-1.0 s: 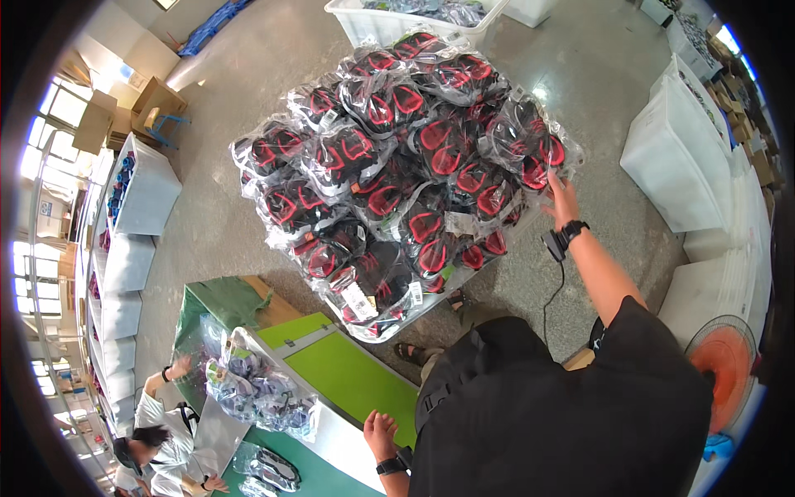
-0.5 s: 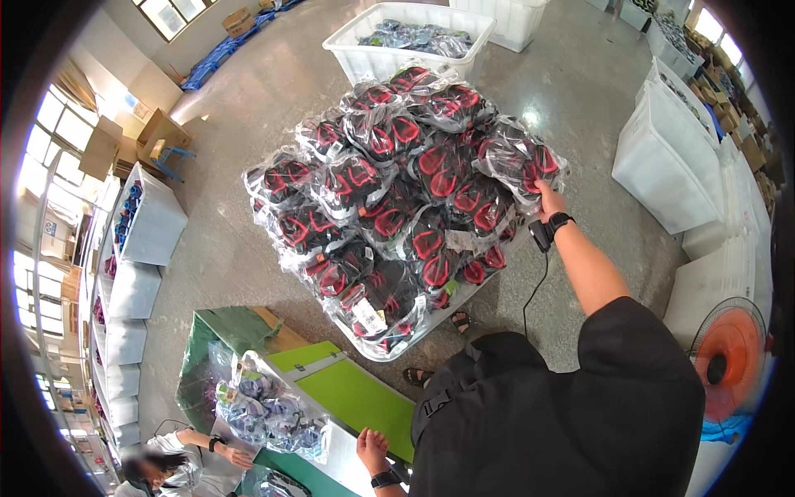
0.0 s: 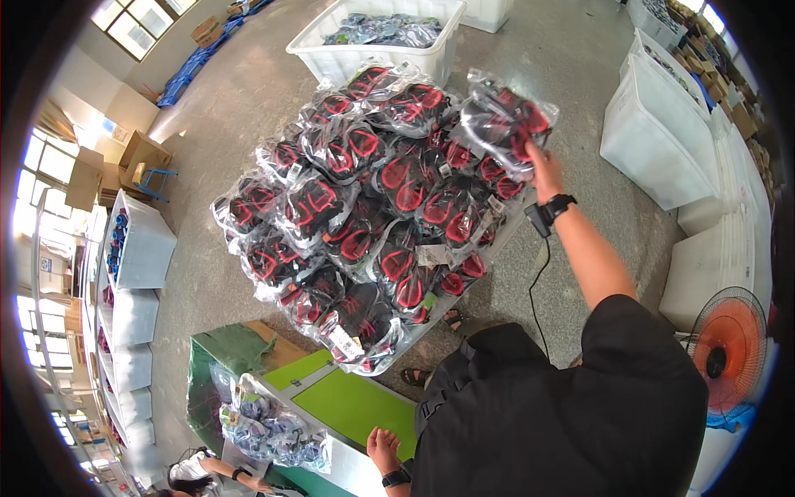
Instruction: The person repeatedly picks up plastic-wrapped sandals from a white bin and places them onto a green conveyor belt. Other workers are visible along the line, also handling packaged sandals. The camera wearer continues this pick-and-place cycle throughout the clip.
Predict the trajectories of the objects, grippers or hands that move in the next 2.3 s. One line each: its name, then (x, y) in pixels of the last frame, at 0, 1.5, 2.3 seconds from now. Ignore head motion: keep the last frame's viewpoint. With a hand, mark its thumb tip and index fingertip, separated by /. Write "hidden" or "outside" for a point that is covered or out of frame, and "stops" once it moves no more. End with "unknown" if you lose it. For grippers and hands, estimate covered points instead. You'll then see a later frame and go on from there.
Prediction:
bagged black and red sandals: (507, 122) outside outside
left hand: (378, 431)/(378, 427) outside outside
right hand: (526, 148)/(531, 153) (463, 311)/(466, 310) (290, 470)/(288, 464)

